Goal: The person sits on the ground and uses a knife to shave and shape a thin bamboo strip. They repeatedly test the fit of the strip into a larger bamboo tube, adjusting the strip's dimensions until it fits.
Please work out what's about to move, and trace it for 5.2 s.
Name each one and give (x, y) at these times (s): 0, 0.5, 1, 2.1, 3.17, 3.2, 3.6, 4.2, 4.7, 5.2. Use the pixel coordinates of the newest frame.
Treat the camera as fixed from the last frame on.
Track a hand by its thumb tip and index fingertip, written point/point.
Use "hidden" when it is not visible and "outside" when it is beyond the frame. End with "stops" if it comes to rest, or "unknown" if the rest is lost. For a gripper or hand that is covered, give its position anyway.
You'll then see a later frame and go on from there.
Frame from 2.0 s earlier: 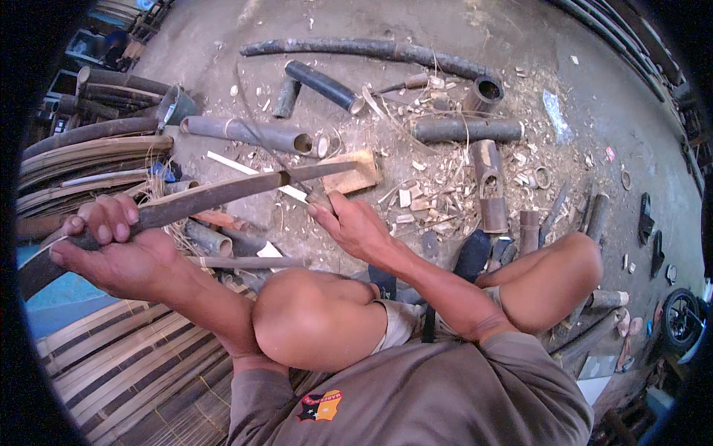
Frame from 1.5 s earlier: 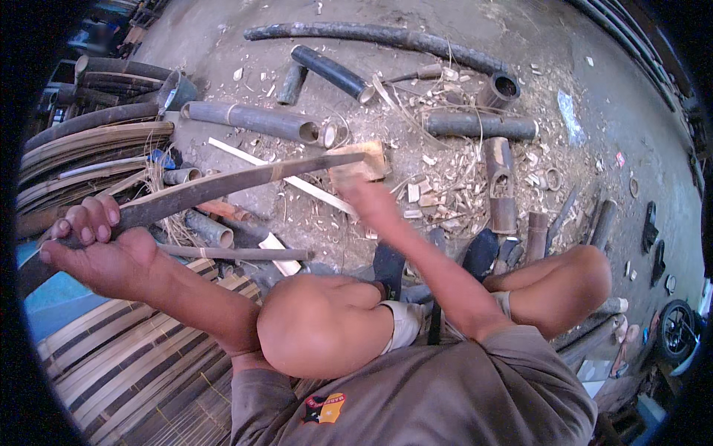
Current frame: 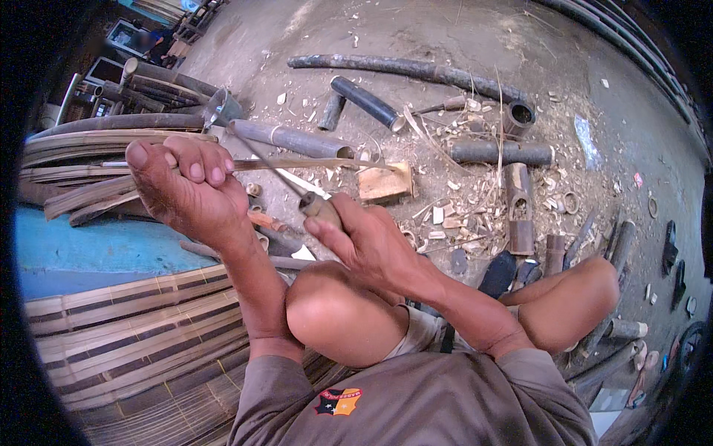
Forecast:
long flat bamboo strip with dark outer skin: (254, 165) (279, 172) (282, 182) (268, 183) (272, 167) (273, 168) (264, 168) (267, 141) (277, 131) (272, 139)
long knife with wooden handle: (282, 176) (284, 197) (284, 211) (400, 197) (309, 171) (298, 172) (381, 171) (340, 164) (337, 153) (292, 224)
left hand: (130, 151)/(173, 172) (120, 148)/(170, 176) (125, 173)/(173, 196) (121, 184)/(144, 195) (161, 152)/(195, 144) (164, 155)/(199, 139) (154, 165)/(168, 136) (154, 127)/(167, 106) (187, 102)/(175, 82) (166, 109)/(173, 95)
right hand: (311, 229)/(334, 220) (327, 242)/(340, 228) (327, 258)/(350, 245) (410, 214)/(417, 221) (345, 223)/(363, 204) (333, 224)/(353, 203) (387, 207)/(401, 203) (360, 208)/(377, 197) (370, 213)/(385, 200) (369, 227)/(371, 199)

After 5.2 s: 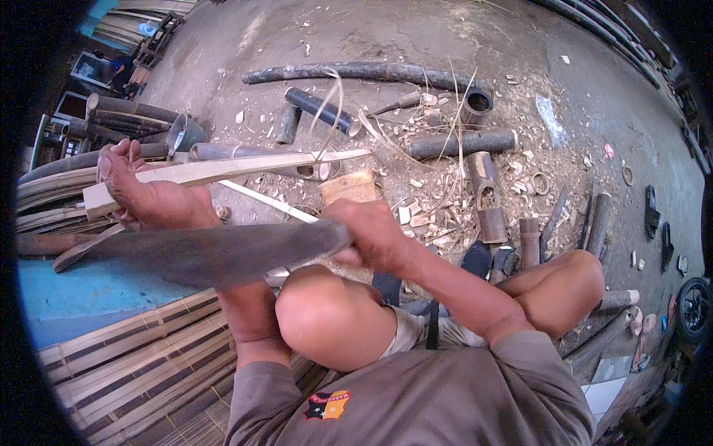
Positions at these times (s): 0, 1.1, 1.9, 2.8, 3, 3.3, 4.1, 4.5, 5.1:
long flat bamboo strip with dark outer skin: (217, 169) (213, 188) (223, 194) (210, 226) (209, 224) (211, 224) (218, 219) stops
long knife with wooden handle: (251, 250) (306, 182) (389, 178) (257, 228) (277, 209) (290, 203) (265, 224) (330, 191) (356, 192)
left hand: (116, 158)/(121, 141) (106, 201)/(113, 179) (231, 170)/(249, 178) (152, 223)/(175, 208) (154, 223)/(170, 203) (156, 218)/(166, 202) (153, 210)/(168, 195) (155, 205)/(166, 191) (154, 202)/(173, 193)
right hand: (325, 243)/(325, 214) (329, 215)/(345, 211) (395, 196)/(402, 189) (298, 256)/(310, 243) (303, 246)/(318, 236) (318, 234)/(334, 228) (316, 237)/(328, 229) (347, 213)/(359, 213) (367, 212)/(379, 213)

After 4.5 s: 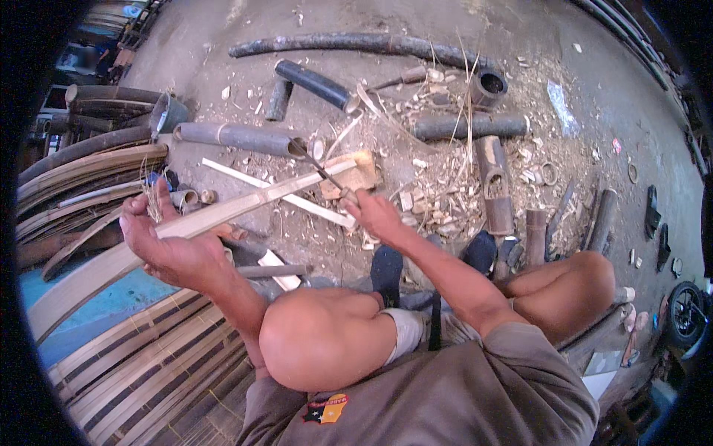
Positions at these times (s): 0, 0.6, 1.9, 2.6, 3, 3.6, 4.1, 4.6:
long flat bamboo strip with dark outer skin: (198, 221) (198, 219) (194, 205) (193, 211) (190, 213) (193, 233) (200, 238) (200, 239)
long knife with wooden handle: (325, 175) (353, 175) (300, 191) (289, 202) (364, 175) (280, 216) (327, 192) (360, 176)
left hand: (124, 218)/(136, 198) (123, 215)/(144, 199) (113, 190)/(139, 210) (111, 208)/(136, 224) (103, 214)/(130, 231) (177, 206)/(211, 222) (178, 219)/(211, 233) (175, 216)/(212, 228)
right hand: (345, 200)/(358, 199) (366, 196)/(379, 197) (329, 234)/(345, 225) (342, 212)/(353, 206) (375, 204)/(382, 204) (320, 246)/(336, 236) (345, 219)/(358, 217) (373, 199)/(384, 200)

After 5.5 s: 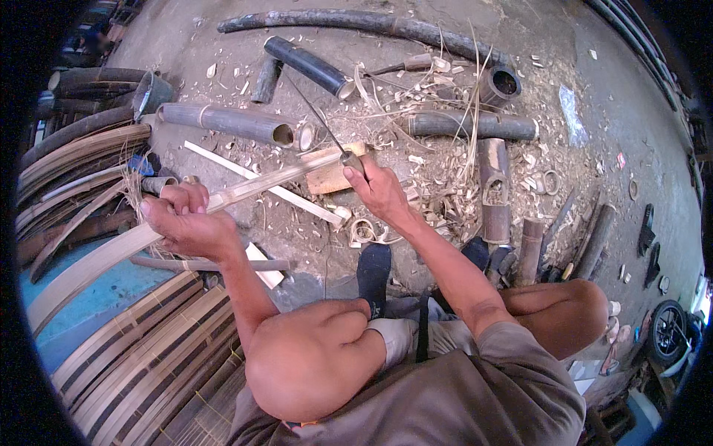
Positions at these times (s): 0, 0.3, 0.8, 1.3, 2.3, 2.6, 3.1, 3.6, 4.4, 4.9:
long flat bamboo strip with dark outer skin: (189, 214) (188, 208) (187, 210) (186, 210) (383, 188) (198, 138) (152, 201) (175, 219) (177, 210) (183, 200)
long knife with wooden handle: (329, 132) (347, 149) (312, 152) (370, 159) (430, 114) (390, 189) (350, 188) (246, 184) (346, 161) (347, 168)
left hand: (145, 203)/(179, 213) (141, 199)/(177, 214) (140, 198)/(176, 214) (146, 204)/(173, 207) (347, 204)/(335, 193) (214, 123)/(240, 132) (116, 199)/(152, 185) (114, 231)/(168, 211) (109, 222)/(155, 209) (142, 191)/(183, 196)
right hand: (348, 171)/(358, 180) (357, 178)/(369, 178) (342, 185)/(353, 178) (380, 184)/(390, 194) (416, 176)/(417, 175) (394, 218)/(405, 207) (363, 220)/(377, 220) (283, 226)/(300, 211) (355, 182)/(366, 184) (357, 188)/(369, 190)

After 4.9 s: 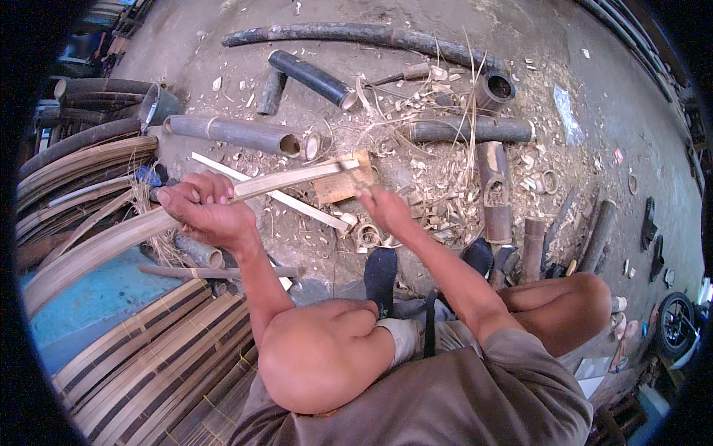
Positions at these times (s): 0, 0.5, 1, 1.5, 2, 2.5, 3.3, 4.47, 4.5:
long flat bamboo strip with dark outer skin: (195, 205) (204, 200) (191, 210) (187, 231) (184, 234) (196, 221) (212, 211) stops
long knife with wooden handle: (350, 176) (275, 189) (326, 174) (323, 187) (367, 178) (344, 169) (357, 174) (366, 162) (364, 161)
left hand: (156, 195)/(195, 201) (164, 184)/(204, 197) (162, 195)/(197, 201) (173, 209)/(208, 216) (170, 213)/(203, 221) (166, 206)/(201, 215) stops
right hand: (360, 195)/(372, 197) (315, 223)/(328, 213) (346, 204)/(361, 199) (342, 214)/(349, 208) (374, 199)/(386, 197) (355, 195)/(370, 191) (367, 196)/(381, 195) (371, 189)/(381, 187) (373, 190)/(384, 189)

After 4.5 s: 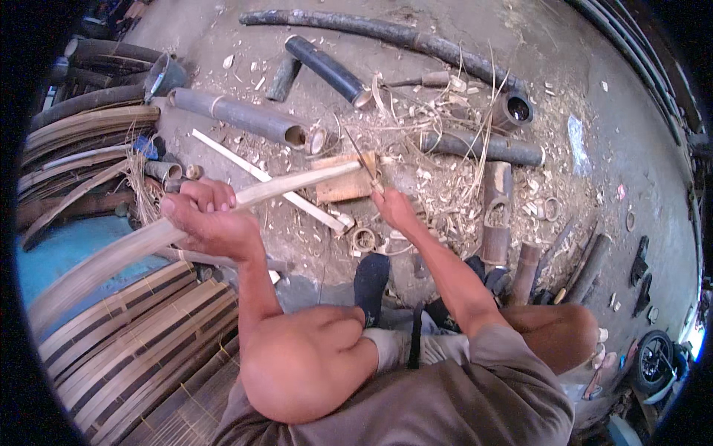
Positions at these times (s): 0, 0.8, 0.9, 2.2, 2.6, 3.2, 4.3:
long flat bamboo strip with dark outer skin: (206, 210) (206, 205) (206, 203) (180, 190) (182, 204) stops
long knife with wooden handle: (363, 163) (266, 197) (305, 188) (337, 184) (268, 182) (353, 168) (370, 181)
left hand: (158, 202)/(199, 213) (181, 174)/(202, 194) (181, 174)/(200, 194) (123, 201)/(153, 181) (143, 184)/(177, 203) (142, 192)/(176, 212) (148, 187)/(173, 202)
right hand: (370, 193)/(380, 192) (305, 234)/(321, 223) (324, 213)/(337, 209) (346, 208)/(359, 209) (294, 222)/(308, 215) (359, 196)/(368, 196) (379, 198)/(389, 200)

